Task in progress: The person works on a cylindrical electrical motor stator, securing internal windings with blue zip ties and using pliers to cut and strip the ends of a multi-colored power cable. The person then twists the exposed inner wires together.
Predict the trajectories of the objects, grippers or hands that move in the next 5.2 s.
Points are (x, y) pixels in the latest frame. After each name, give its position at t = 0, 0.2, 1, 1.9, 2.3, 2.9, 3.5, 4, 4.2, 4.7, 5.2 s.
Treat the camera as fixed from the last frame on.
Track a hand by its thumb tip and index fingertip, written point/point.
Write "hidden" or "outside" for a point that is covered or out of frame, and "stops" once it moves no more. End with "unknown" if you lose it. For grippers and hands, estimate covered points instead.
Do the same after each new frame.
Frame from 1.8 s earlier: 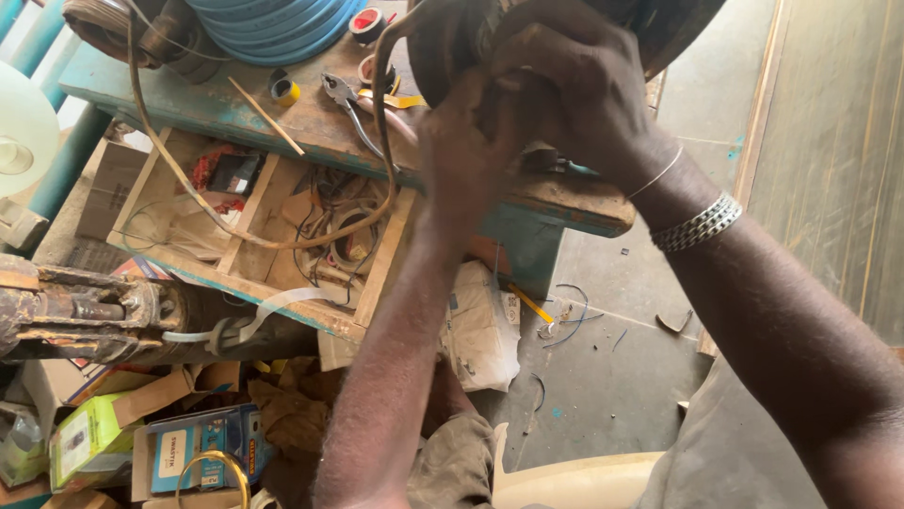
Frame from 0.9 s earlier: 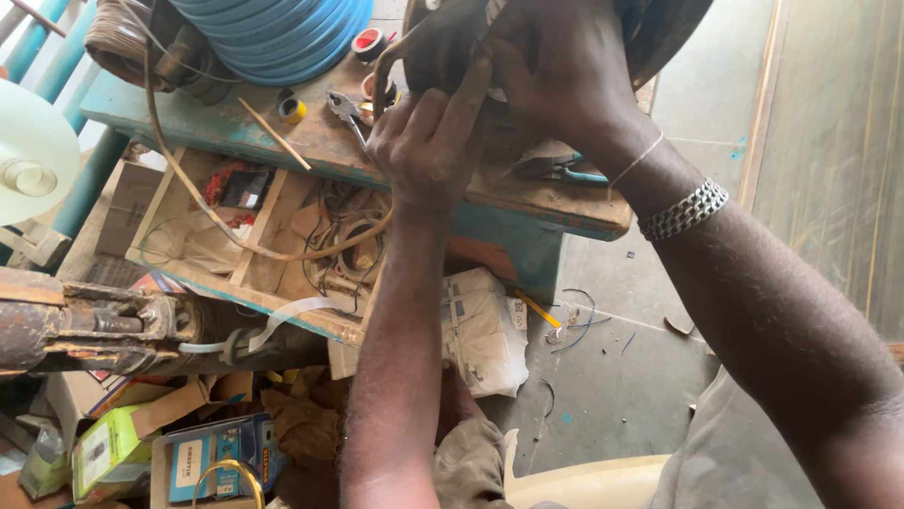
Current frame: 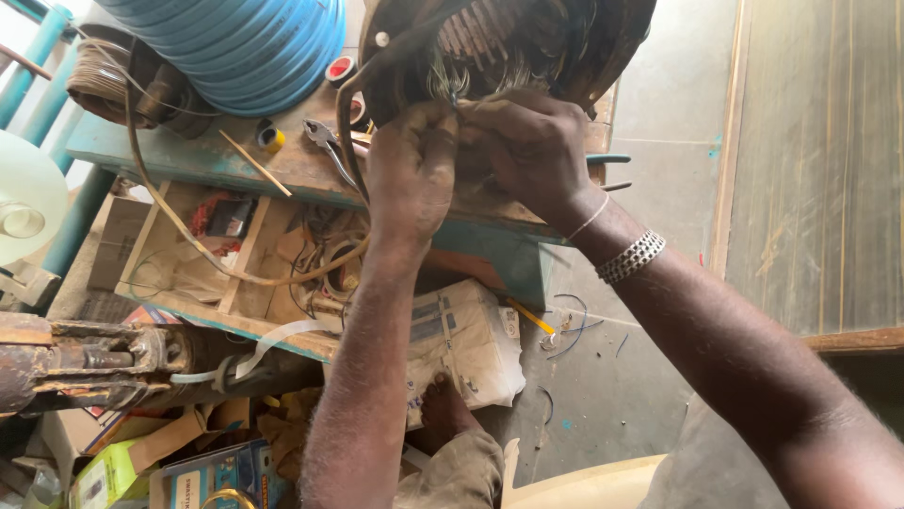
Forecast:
left hand: (446, 121)/(455, 110) (416, 103)/(414, 95) (334, 131)/(366, 142) (386, 181)/(373, 180) (391, 154)/(390, 165) (454, 116)/(451, 78) (477, 87)/(473, 92) (466, 88)/(454, 79) (459, 87)/(450, 71) (462, 121)/(452, 113) (460, 130)/(466, 123)
right hand: (467, 125)/(465, 107) (464, 89)/(460, 85) (452, 80)/(453, 49) (453, 63)/(458, 57) (447, 86)/(447, 79) (470, 135)/(472, 106) (485, 59)/(475, 51) (480, 63)/(469, 52) (474, 62)/(466, 52) (484, 88)/(477, 70) (471, 153)/(466, 102)

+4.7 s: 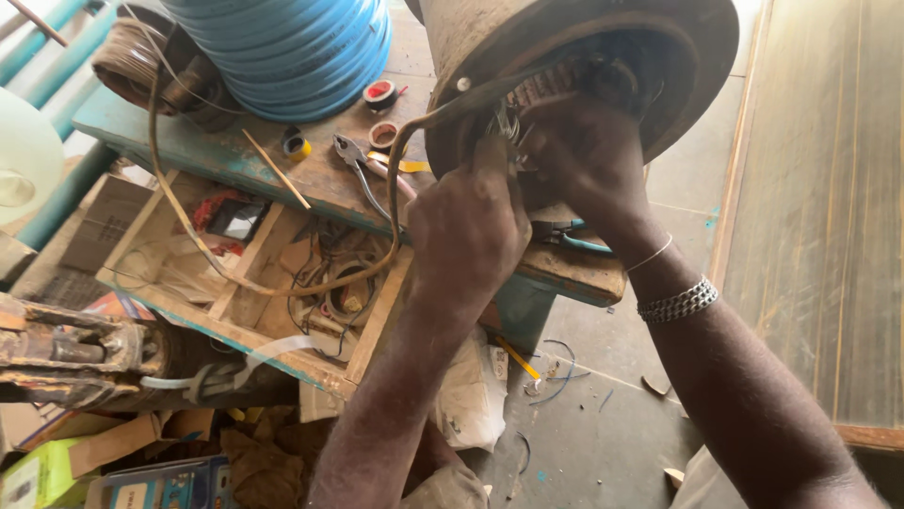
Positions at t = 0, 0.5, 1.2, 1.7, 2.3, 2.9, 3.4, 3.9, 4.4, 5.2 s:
teal-handled cutting pliers: (572, 236) (572, 236) (572, 236) (572, 236) (572, 236) (572, 236) (569, 246) (547, 228) (542, 207) (595, 208)
thin blue tie strip: hidden (510, 287) hidden hidden (491, 206) (491, 262) (491, 307) (489, 290) (485, 218) hidden
left hand: (508, 168)/(499, 158) (503, 176)/(508, 169) (468, 209)/(469, 210) (483, 230)/(484, 224) (484, 225)/(489, 223) (426, 221)/(437, 217) (471, 225)/(482, 230) (471, 230)/(475, 232) (478, 237)/(484, 236) (511, 139)/(501, 143)
right hand: (532, 139)/(527, 120) (509, 198)/(513, 149) (520, 117)/(515, 116) (531, 142)/(524, 119) (532, 117)/(520, 113) (539, 167)/(533, 147) (575, 257)/(572, 258) (570, 284)/(532, 242) (555, 249)/(531, 225) (574, 239)/(567, 243)

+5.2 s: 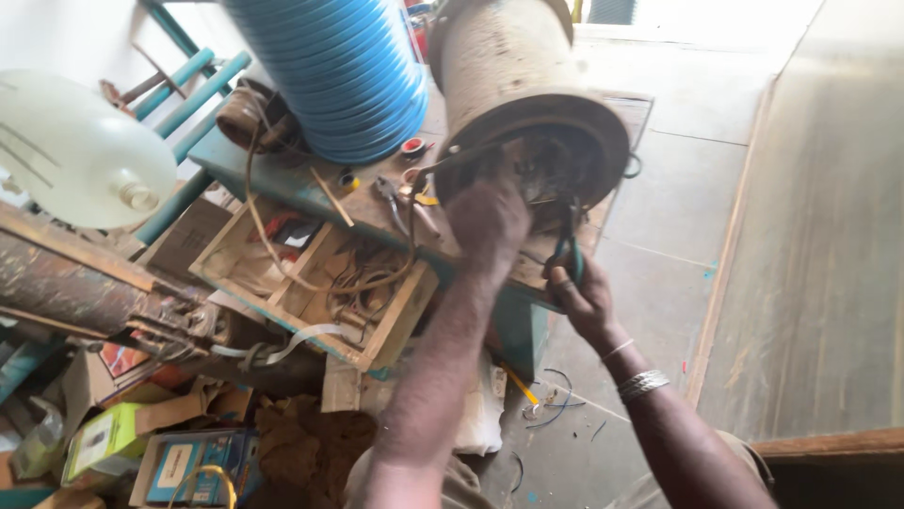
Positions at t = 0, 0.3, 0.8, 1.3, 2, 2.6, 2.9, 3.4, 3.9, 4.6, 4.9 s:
teal-handled cutting pliers: (569, 246) (558, 251) (557, 243) (535, 260) (503, 236) (538, 260) stops
thin blue tie strip: hidden hidden hidden (462, 232) (466, 233) (448, 315) (443, 253) (511, 270) (527, 267) (550, 264) (519, 241)
left hand: (510, 190)/(503, 193) (481, 201)/(488, 179) (481, 200)/(482, 190) (470, 208)/(461, 200) (478, 209)/(471, 202) (467, 274)/(468, 246) (463, 270)/(476, 265) (495, 285)/(499, 284) (503, 290)/(506, 279) (543, 284)/(543, 287) (521, 260)/(532, 264)
right hand: (555, 270)/(551, 273) (544, 272)/(547, 276) (539, 268)/(546, 270) (551, 312)/(525, 263) (525, 284)/(507, 251) (559, 295)/(559, 272) (562, 283)/(559, 256) (538, 217)/(545, 214) (547, 217)/(538, 192) (546, 212)/(545, 199) (562, 256)/(558, 235)

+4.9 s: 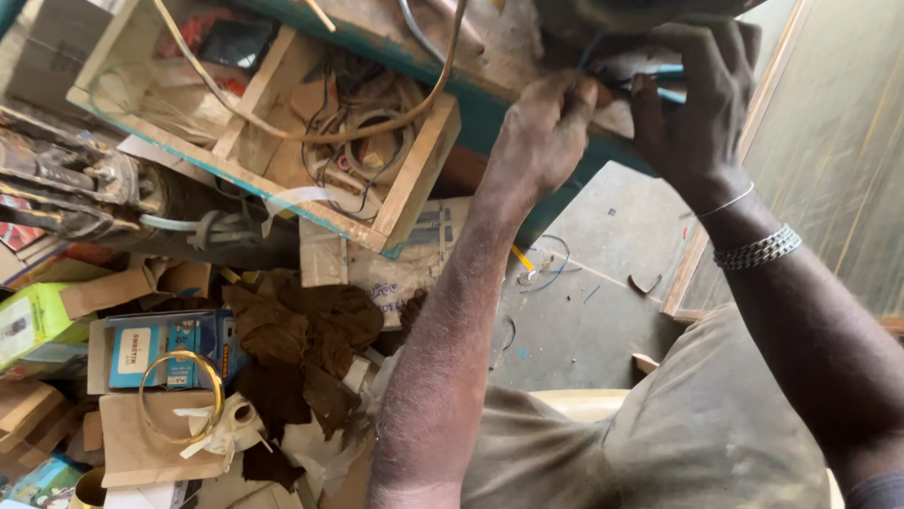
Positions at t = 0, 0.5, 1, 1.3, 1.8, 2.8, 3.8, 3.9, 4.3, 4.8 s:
thin blue tie strip: (588, 57) (606, 117) (571, 78) (539, 87) (534, 92) (583, 137) (629, 195) (613, 196) (625, 195) (584, 182)
left hand: (589, 86)/(595, 95) (576, 150)/(569, 144) (559, 106)/(536, 125) (544, 104)/(527, 115) (528, 110)/(517, 125) (597, 142)/(566, 159) (593, 174)/(562, 194) (589, 181)/(558, 201) (561, 187)/(535, 209) (564, 204)/(539, 198)
right hand: (649, 82)/(659, 44) (613, 125)/(627, 96) (607, 101)/(629, 72) (615, 101)/(625, 99) (593, 106)/(589, 111) (585, 134)/(593, 114) (611, 181)/(587, 147) (612, 185)/(585, 151) (619, 173)/(604, 143) (637, 145)/(635, 128)

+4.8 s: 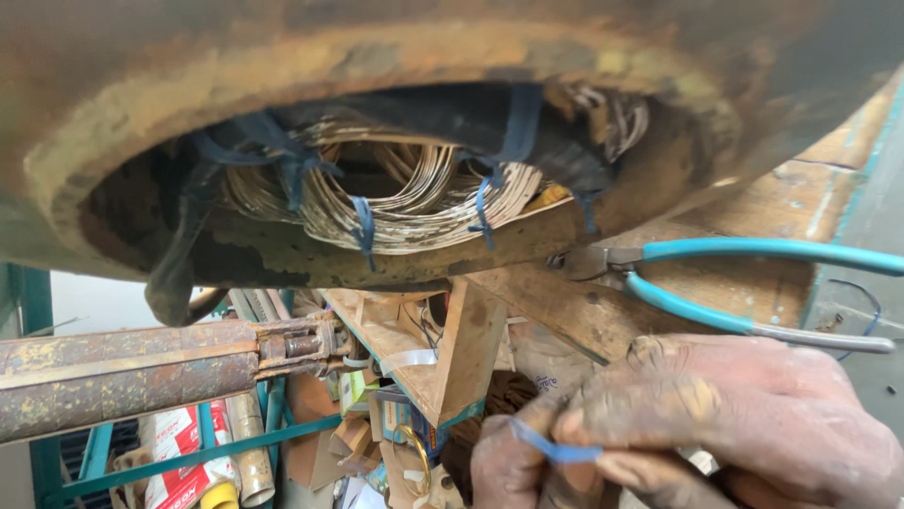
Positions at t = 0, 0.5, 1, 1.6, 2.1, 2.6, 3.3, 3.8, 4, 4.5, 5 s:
thin blue tie strip: (565, 451) (567, 351) (570, 347) (601, 310) (611, 291) (615, 284) (624, 283) (605, 299) (605, 295) (582, 319) (579, 323)
left hand: (580, 445)/(580, 402) (448, 265)/(411, 224) (349, 225)/(343, 177) (393, 182)/(371, 130) (387, 150)/(356, 102) (429, 215)/(404, 178) (452, 211)/(445, 198) (506, 163)/(504, 165) (490, 163)/(490, 164) (408, 206)/(439, 190) (428, 215)/(433, 192)
right hand: (591, 444)/(590, 410) (627, 395)/(620, 367) (633, 382)/(623, 366) (649, 360)/(652, 319) (649, 337)/(658, 312) (654, 326)/(650, 301) (658, 330)/(659, 302) (655, 352)/(657, 312) (649, 339)/(655, 311) (636, 363)/(639, 321) (630, 365)/(629, 326)

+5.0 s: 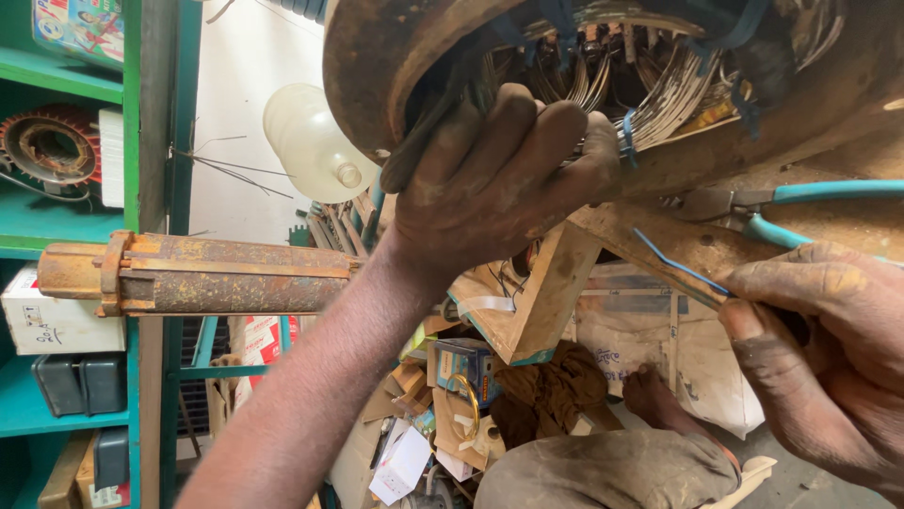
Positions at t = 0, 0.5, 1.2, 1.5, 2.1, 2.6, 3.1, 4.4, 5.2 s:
thin blue tie strip: (688, 270) (731, 316) (694, 311) (716, 299) (716, 193) (668, 276) (704, 241) (446, 234) hidden
left hand: (571, 146)/(580, 125) (741, 397)/(696, 327) (709, 419)/(706, 392) (721, 416)/(708, 388) (658, 338)/(616, 276) (635, 276)/(654, 261) (688, 291)/(644, 209) (419, 210)/(412, 209) (418, 211)/(427, 207)
right hand: (735, 314)/(741, 277) (730, 311)/(747, 272) (740, 318)/(746, 283) (739, 294)/(752, 249) (767, 263)/(752, 243) (725, 297)/(711, 263) (748, 256)/(750, 223) (782, 201)/(787, 160) (795, 206)/(796, 168)

